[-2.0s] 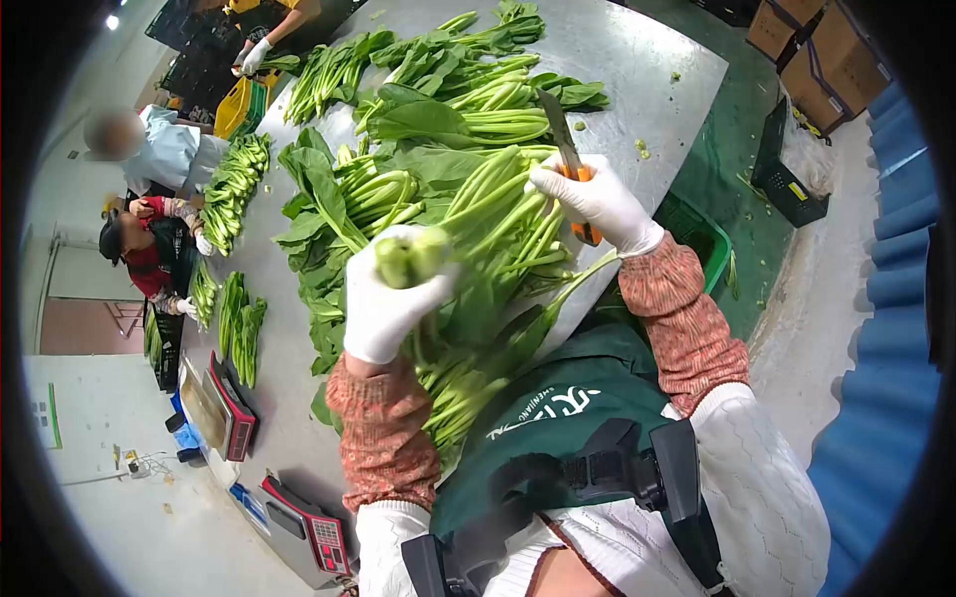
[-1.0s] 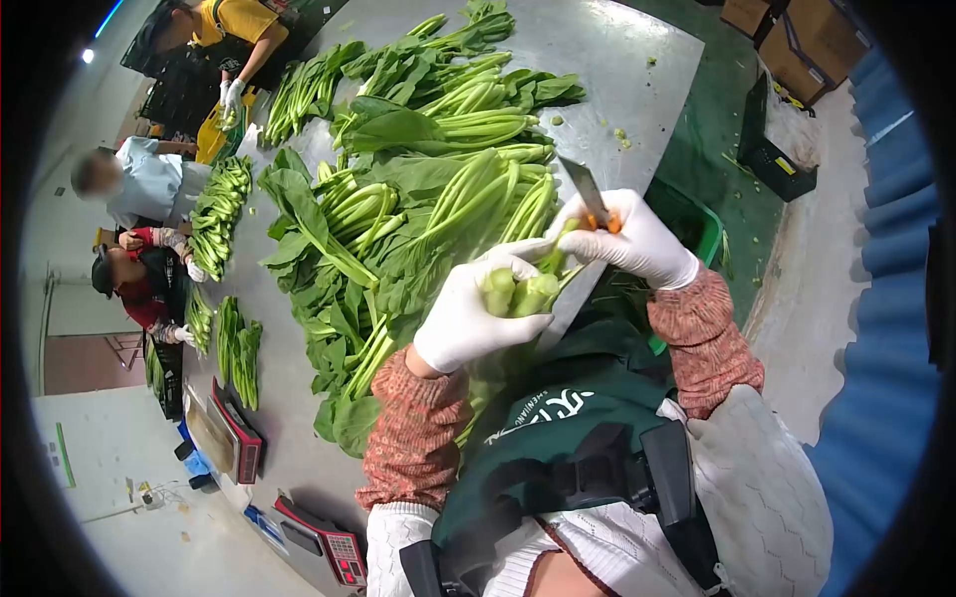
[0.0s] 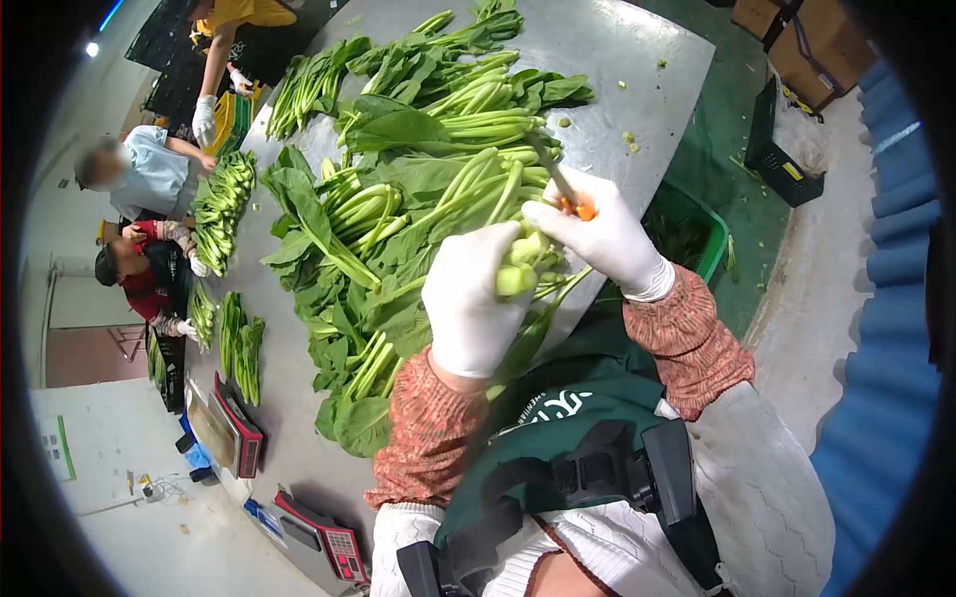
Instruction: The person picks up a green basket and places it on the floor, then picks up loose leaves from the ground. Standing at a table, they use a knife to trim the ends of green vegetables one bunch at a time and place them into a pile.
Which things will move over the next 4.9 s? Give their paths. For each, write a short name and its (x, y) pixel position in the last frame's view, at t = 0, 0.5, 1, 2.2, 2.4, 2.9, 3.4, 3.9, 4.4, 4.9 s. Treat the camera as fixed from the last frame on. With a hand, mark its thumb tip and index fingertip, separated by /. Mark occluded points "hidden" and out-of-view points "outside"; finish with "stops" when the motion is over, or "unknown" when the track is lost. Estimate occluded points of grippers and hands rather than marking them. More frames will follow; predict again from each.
orange-handled knife: (566, 188) (549, 245) (605, 182) (603, 241) (619, 278) (576, 270) (547, 229) (576, 210) (541, 167) (549, 217)
bunch of leafy green vegetables: (520, 281) (495, 276) (336, 279) (320, 370) (315, 376) (260, 347) stops
bunch of leafy green vegetables: hidden hidden hidden hidden hidden hidden hidden (454, 246) (457, 230) (481, 264)
left hand: (527, 266)/(518, 228) (513, 263)/(501, 237) (232, 300)/(227, 261) (261, 436)/(264, 425) (260, 436)/(263, 427) (255, 397)/(279, 391) (249, 434)/(251, 424) (307, 376)/(313, 360) (340, 339)/(346, 323) (503, 262)/(472, 228)
right hand: (529, 215)/(547, 217) (567, 245)/(551, 223) (591, 201)/(586, 202) (589, 254)/(588, 253) (599, 277)/(600, 274) (565, 278)/(562, 271) (532, 245)/(543, 218) (569, 220)/(575, 213) (525, 177)/(534, 179) (518, 229)/(507, 206)

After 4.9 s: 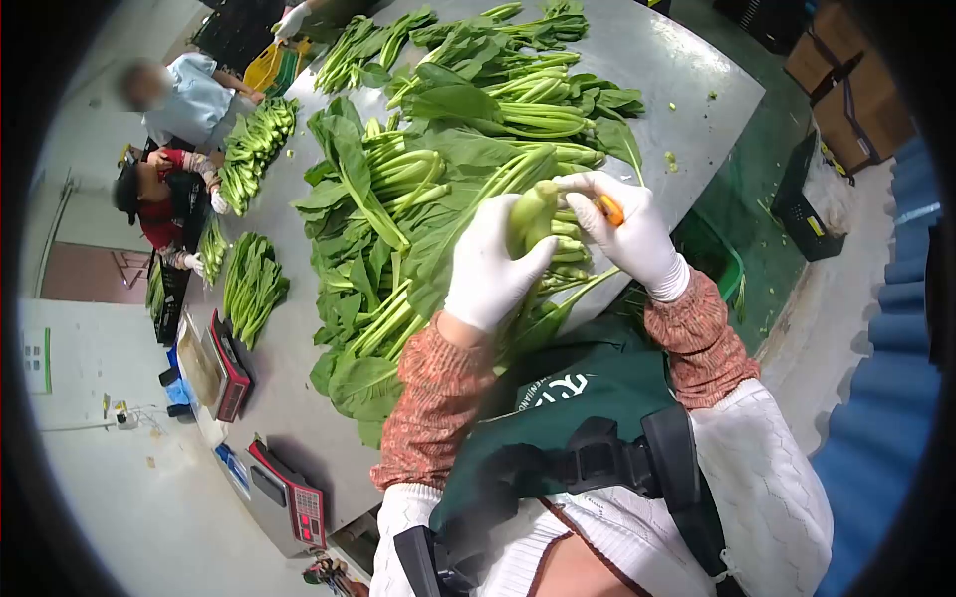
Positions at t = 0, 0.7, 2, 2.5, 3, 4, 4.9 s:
orange-handled knife: (600, 204) (610, 206) (622, 169) (560, 133) (536, 216) (516, 204) (618, 233)
bunch of leafy green vegetables: (523, 239) (541, 242) (433, 276) (422, 282) (495, 252) (429, 287) (388, 333)
left hand: (548, 239)/(524, 201) (570, 242)/(562, 213) (500, 291)/(389, 179) (424, 254)/(407, 233) (502, 245)/(492, 215) (496, 266)/(483, 231) (297, 382)/(303, 386)
right hand: (570, 210)/(563, 186) (585, 220)/(576, 201) (608, 175)/(610, 160) (524, 155)/(524, 144) (556, 212)/(534, 185) (491, 255)/(506, 232) (599, 204)/(601, 218)

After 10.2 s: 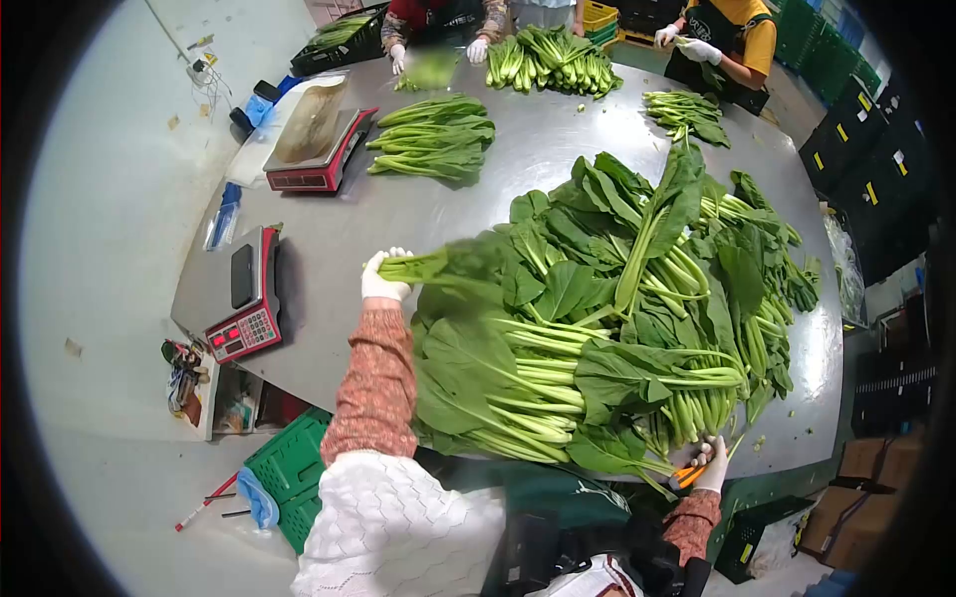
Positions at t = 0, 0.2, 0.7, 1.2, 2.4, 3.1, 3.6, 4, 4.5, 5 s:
orange-handled knife: (699, 467) (715, 484) (744, 469) (753, 406) (750, 459) (779, 503) (743, 504) (653, 477) stops
bunch of leafy green vegetables: (441, 269) (416, 192) (428, 183) stops
bunch of leafy green vegetables: (657, 373) (657, 373) (657, 373) (677, 388) (725, 418) (720, 437) (672, 343) (595, 348) (605, 365) (605, 370)
left hand: (378, 248)/(383, 249) (350, 192)/(364, 194) (415, 191)/(426, 195) (696, 401)/(708, 381) (746, 457)/(759, 425) (737, 465)/(750, 441) (726, 355)/(731, 331) (655, 329)/(651, 307) (665, 342)/(661, 327) (665, 346)/(662, 332)
right hand: (725, 438)/(714, 438) (736, 461)/(724, 456) (745, 454)/(735, 452) (749, 385)/(740, 388) (753, 453)/(753, 446) (762, 494)/(764, 497) (736, 498)/(754, 482) (646, 485)/(667, 458) (642, 484)/(662, 464) (640, 484)/(657, 472)

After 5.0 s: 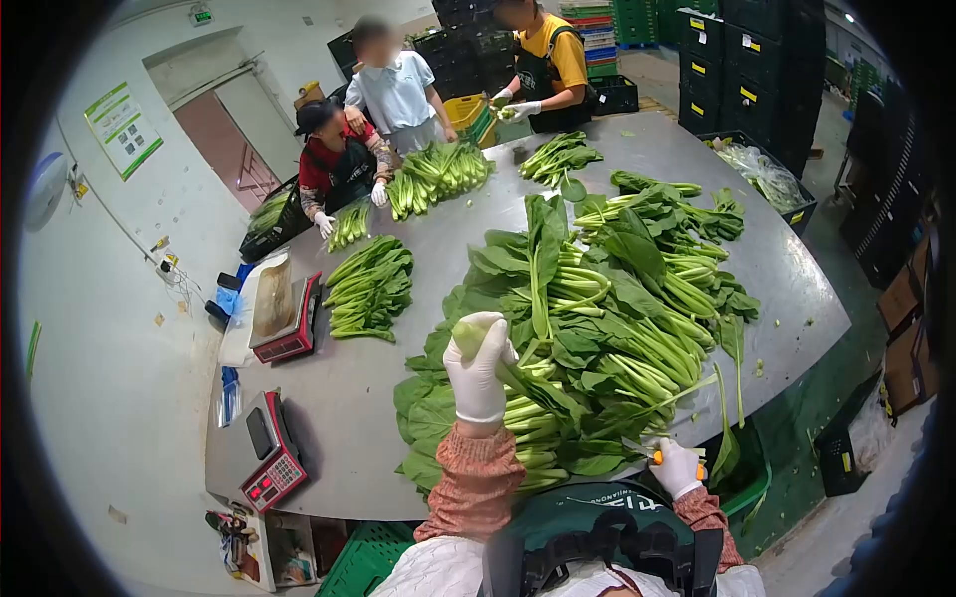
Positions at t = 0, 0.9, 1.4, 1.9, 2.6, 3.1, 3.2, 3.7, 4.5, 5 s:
orange-handled knife: (656, 457) (661, 451) (734, 470) (741, 487) (751, 442) (729, 390) (667, 362) (546, 320) (692, 377) (739, 386)
bunch of leafy green vegetables: (517, 375) (502, 380) (509, 372) (511, 369) (529, 381) (491, 388) (489, 388) (420, 400) (624, 376) (638, 379)
loose green leaves with stalks: (609, 454) (618, 439) (714, 431) (744, 444) (756, 410) hidden hidden hidden hidden hidden
left hand: (499, 325)/(496, 318) (484, 331)/(481, 325) (491, 323)/(488, 317) (491, 318)/(488, 313) (484, 323)/(482, 316) (445, 336)/(441, 330) (444, 336)/(440, 330) (373, 364)/(368, 358) (621, 375)/(633, 342) (643, 365)/(648, 339)
right hand: (651, 464)/(660, 446) (661, 462)/(674, 453) (728, 473)/(735, 474) (730, 490)/(734, 494) (745, 440)/(742, 445) (718, 389)/(719, 381) (661, 362)/(659, 355) (541, 327)/(552, 322) (683, 367)/(679, 345) (730, 371)/(723, 365)

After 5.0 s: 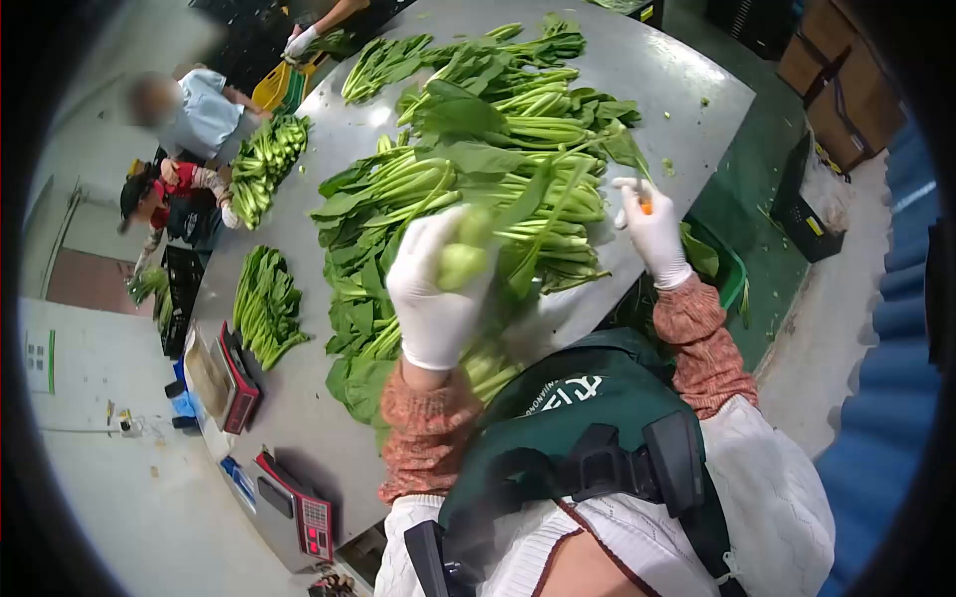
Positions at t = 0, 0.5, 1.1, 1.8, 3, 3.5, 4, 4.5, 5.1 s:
orange-handled knife: (644, 200) (581, 188) (604, 139) (439, 150) (513, 208) (555, 213) (649, 209) (652, 259) (622, 270)
bunch of leafy green vegetables: (478, 266) (379, 290) (376, 285) (331, 330) (458, 253) (474, 266) (358, 266) (315, 316) (295, 320)
left hand: (478, 246)/(461, 214) (321, 280)/(310, 237) (372, 262)/(363, 249) (325, 293)/(311, 287) (473, 256)/(457, 210) (493, 267)/(483, 226) (243, 301)/(257, 281) (295, 356)/(290, 349) (266, 380)/(268, 369)
right hand: (622, 188)/(612, 185) (552, 188)/(538, 186) (558, 173)/(562, 173) (423, 170)/(443, 157) (484, 244)/(478, 227) (550, 208)/(538, 194) (629, 205)/(621, 209) (635, 266)/(628, 279) (602, 272)/(600, 283)

